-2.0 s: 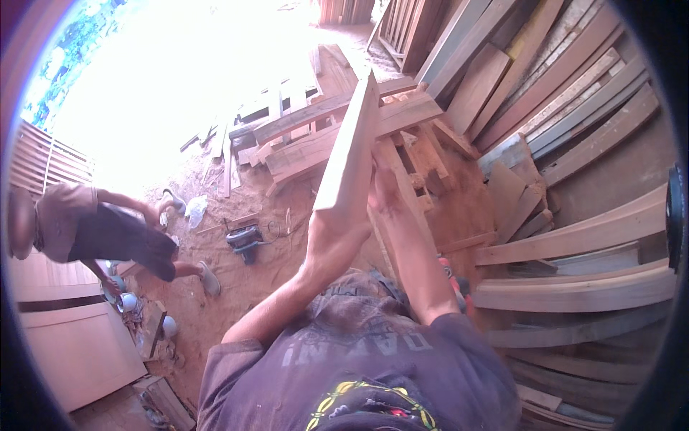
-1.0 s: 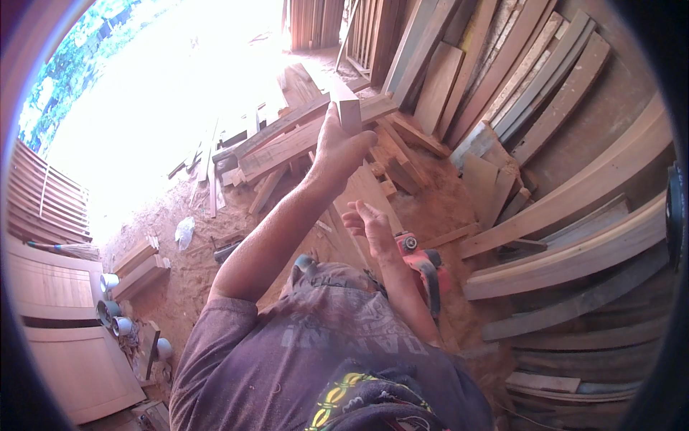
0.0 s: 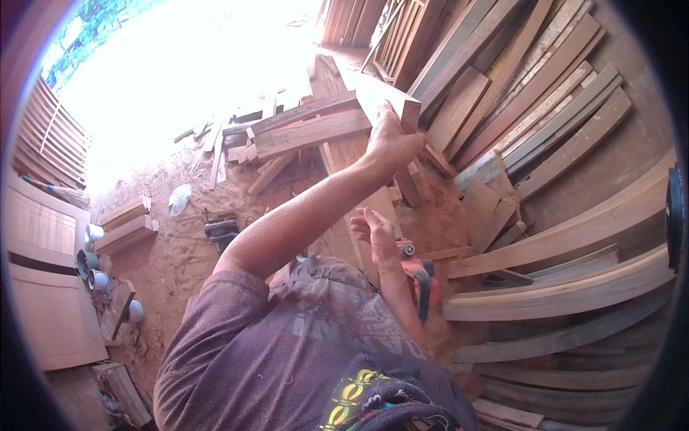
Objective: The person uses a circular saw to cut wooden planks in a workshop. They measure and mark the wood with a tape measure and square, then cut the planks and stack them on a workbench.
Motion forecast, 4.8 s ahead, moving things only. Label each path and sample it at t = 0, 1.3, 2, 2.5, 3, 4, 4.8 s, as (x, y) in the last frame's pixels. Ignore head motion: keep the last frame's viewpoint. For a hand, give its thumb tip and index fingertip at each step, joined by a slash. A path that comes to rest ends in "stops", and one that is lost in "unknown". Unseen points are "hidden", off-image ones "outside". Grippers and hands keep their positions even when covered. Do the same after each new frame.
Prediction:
planed wooden plank with a dark knot: (381, 96) (375, 91) (357, 164) (359, 175) (363, 146) (363, 174) (373, 190)
wooden plank with dark grain streaks: (323, 129) (323, 129) (323, 129) (323, 129) (323, 129) (335, 104) (327, 102)
try square with steel blade: hidden hidden hidden hidden hidden (421, 328) (427, 379)
left hand: (420, 137)/(388, 106) (404, 142)/(389, 109) (360, 250)/(348, 210) (367, 261)/(349, 221) (318, 203)/(314, 171) (334, 124)/(338, 105) (310, 242)/(311, 223)
right hand: (367, 209)/(358, 210) (363, 213)/(353, 215) (364, 215)/(358, 215) (416, 260)/(424, 253) (366, 218)/(389, 210) (360, 254)/(377, 260) (397, 382)/(414, 381)

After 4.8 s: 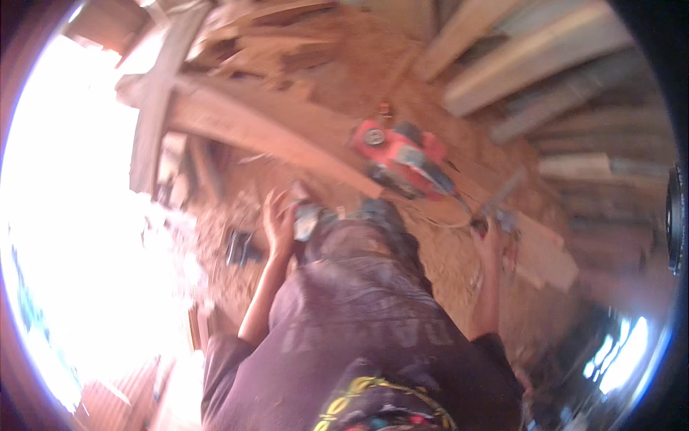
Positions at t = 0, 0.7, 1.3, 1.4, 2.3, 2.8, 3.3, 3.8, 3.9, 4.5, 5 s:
planed wooden plank with a dark knot: (285, 138) (285, 138) (267, 140) (269, 142) (236, 122) (229, 122) (215, 113) (207, 68) (209, 66) (199, 86) (191, 88)
try square with steel blade: (493, 205) (389, 182) (249, 160) (252, 132) (225, 110) (192, 75) (175, 59) (171, 177) (188, 204) (213, 233) (217, 232)
left hand: (292, 206)/(274, 190) (401, 213)/(392, 183) (267, 185)/(252, 172) (258, 158)/(241, 148) (247, 144)/(234, 134) (205, 115)/(198, 106) (187, 98)/(184, 94) (201, 188)/(199, 187) (214, 214)/(210, 214) (235, 239)/(230, 240) (238, 238)/(234, 239)
right hand: (472, 227)/(483, 213) (384, 213)/(392, 183) (355, 197)/(364, 181) (345, 200)/(355, 184) (305, 176)/(325, 158) (296, 173)/(315, 157) (285, 157)/(295, 137) (200, 51)/(237, 21) (197, 47)/(228, 15) (182, 111)/(204, 70) (185, 132)/(205, 82)

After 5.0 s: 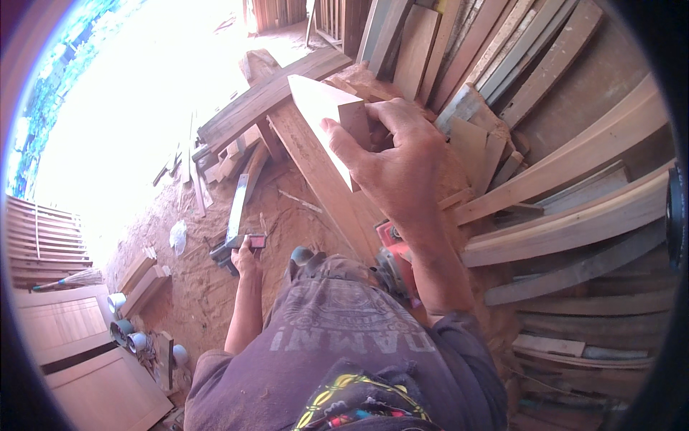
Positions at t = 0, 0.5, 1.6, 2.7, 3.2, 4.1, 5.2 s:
planed wooden plank with a dark knot: (323, 108) (321, 107) (341, 108) (337, 173) (337, 176) (371, 221) (364, 197)
try square with steel blade: (236, 215) (239, 215) (244, 220) (244, 222) (277, 221) (322, 205) (328, 209)
red electric hand planer: (397, 261) (397, 261) (397, 261) (397, 261) (400, 249) (277, 111) (268, 85)
left hand: (245, 235)/(241, 234) (248, 235)/(244, 234) (256, 235)/(253, 236) (257, 241)/(252, 239) (278, 214)/(279, 218) (363, 224)/(347, 215) (365, 229)/(343, 223)
right hand: (330, 128)/(358, 116) (329, 128)/(358, 118) (361, 116)/(383, 113) (372, 270)/(384, 259) (412, 257)/(413, 267) (327, 118)/(326, 140) (303, 86)/(307, 104)

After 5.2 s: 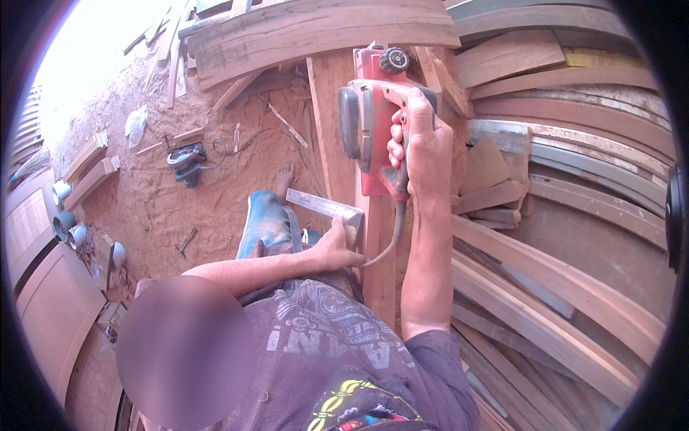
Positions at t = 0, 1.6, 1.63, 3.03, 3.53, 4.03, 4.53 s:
planed wooden plank with a dark knot: (376, 215) (377, 228) (377, 228) (374, 174) (364, 189) (348, 169) (341, 158)
try square with steel blade: (332, 208) (331, 211) (331, 211) (331, 200) (341, 216) (332, 210) (288, 164)
red electric hand planer: (383, 122) (385, 146) (385, 144) (430, 180) (399, 321) (388, 319) (388, 309)
left hand: (364, 260)/(340, 228) (367, 268)/(341, 225) (367, 267)/(341, 225) (366, 252)/(340, 207) (370, 262)/(345, 233) (328, 251)/(329, 233) (271, 209)/(277, 188)
right hand: (411, 95)/(396, 120) (417, 124)/(393, 129) (417, 121)/(393, 128) (484, 187)/(446, 180) (410, 320)/(393, 322) (393, 316)/(381, 317) (398, 300)/(401, 298)

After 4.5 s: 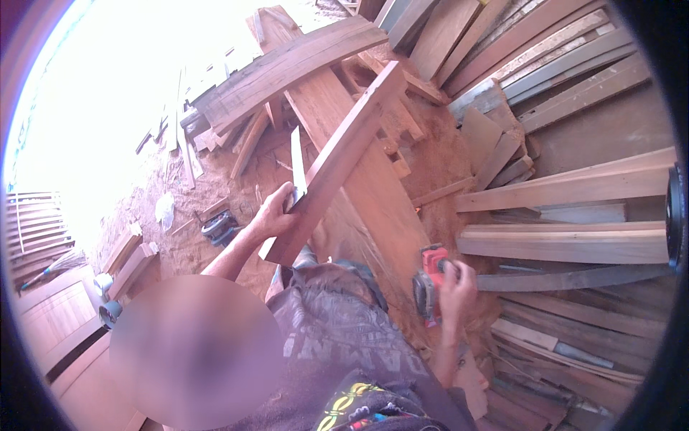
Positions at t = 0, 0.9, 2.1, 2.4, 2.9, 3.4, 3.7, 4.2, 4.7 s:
planed wooden plank with a dark knot: (339, 156) (307, 143) (307, 94) (314, 95) (316, 95) (321, 105) (319, 103) (313, 89) (312, 113)
try square with steel blade: (298, 172) (218, 213) (194, 139) (200, 143) (192, 142) (186, 145) (185, 146) (191, 144) (180, 151)
left hand: (296, 214)/(296, 196) (237, 203)/(233, 216) (210, 144)/(204, 150) (215, 147)/(208, 152) (206, 143)/(204, 148) (198, 146)/(199, 148) (196, 146)/(199, 149) (205, 140)/(205, 148) (188, 141)/(193, 156)
right hand: (442, 264)/(446, 263) (301, 160)/(302, 166) (321, 97)/(321, 113) (327, 98)/(325, 112) (325, 100)/(324, 113) (321, 109)/(320, 120) (320, 102)/(319, 114) (397, 65)/(402, 73) (376, 66)/(379, 50)

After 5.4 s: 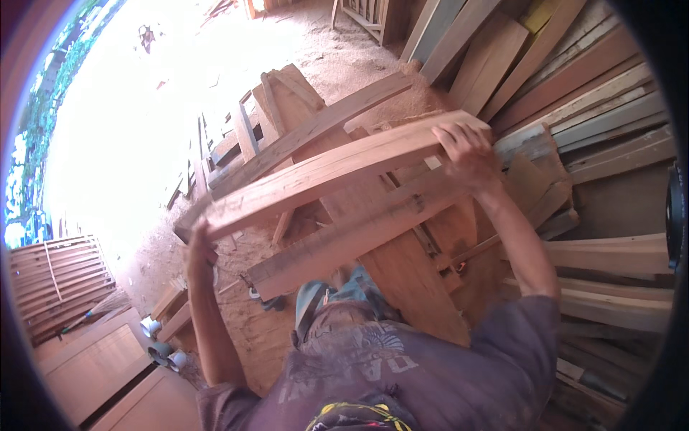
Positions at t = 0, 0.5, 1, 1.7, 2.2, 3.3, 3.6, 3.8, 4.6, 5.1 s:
wooden plank with dark grain streaks: (334, 169) (368, 183) (356, 274) (353, 267) (350, 265) (366, 265) (363, 254) (367, 262) (368, 266) (350, 264)
try square with steel blade: (192, 219) (269, 262) (348, 306) (332, 279) (329, 279) (334, 286) (329, 265) (330, 280) (327, 280) (312, 266)
left hand: (199, 218)/(204, 226) (302, 274)/(293, 266) (374, 316)/(386, 290) (359, 281)/(385, 259) (347, 278)/(380, 260) (373, 297)/(366, 278) (360, 275)/(362, 257) (366, 285)/(369, 274) (364, 288)/(364, 266) (336, 267)/(359, 253)
right hand: (444, 152)/(439, 129) (420, 285)/(434, 276) (398, 365)/(400, 313) (393, 352)/(398, 324) (384, 345)/(387, 314) (381, 341)/(392, 310) (378, 343)/(392, 308) (378, 340)/(392, 306) (375, 334)/(387, 308) (364, 343)/(377, 318)

